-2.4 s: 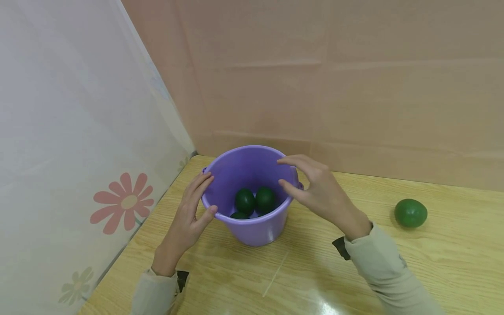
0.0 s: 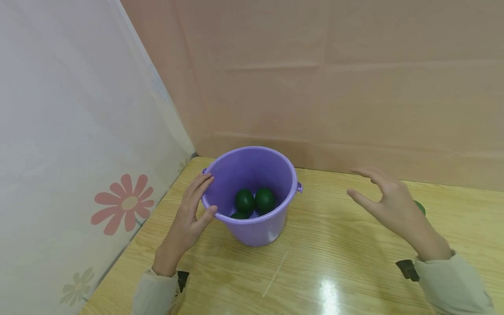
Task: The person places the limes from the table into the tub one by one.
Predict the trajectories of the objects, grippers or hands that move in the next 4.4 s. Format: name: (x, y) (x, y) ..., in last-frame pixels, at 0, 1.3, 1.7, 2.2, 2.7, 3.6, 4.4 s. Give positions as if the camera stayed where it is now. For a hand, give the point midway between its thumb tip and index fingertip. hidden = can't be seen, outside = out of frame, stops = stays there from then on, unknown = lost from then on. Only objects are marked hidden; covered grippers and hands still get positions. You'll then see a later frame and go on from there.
green lime: (419, 209) (419, 209) (419, 209) (419, 209) (410, 213) (408, 214) (408, 218)
right hand: (356, 183) (384, 195) (394, 199) (405, 205) (409, 207) (404, 216) (403, 220)

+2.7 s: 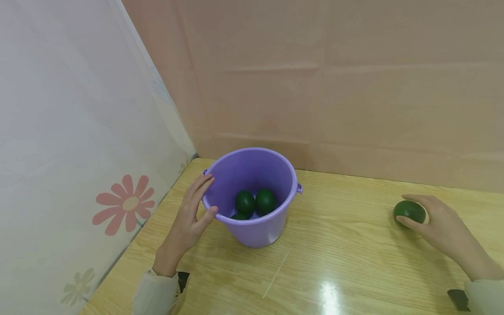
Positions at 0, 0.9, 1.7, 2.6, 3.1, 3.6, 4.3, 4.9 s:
green lime: (409, 214) (407, 215) (408, 219) (400, 218) (393, 216) (384, 213) (373, 203) (358, 193)
right hand: (409, 208) (405, 217) (404, 222) (395, 220) (389, 220) (380, 216) (368, 208) (352, 198)

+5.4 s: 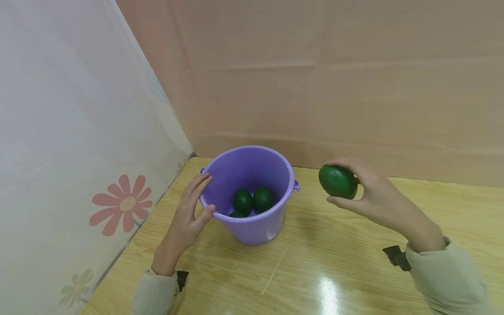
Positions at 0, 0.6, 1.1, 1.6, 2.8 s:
green lime: (338, 181) (320, 179) (306, 178) (293, 177) hidden
right hand: (335, 186) (316, 184) (301, 182) (288, 182) unknown

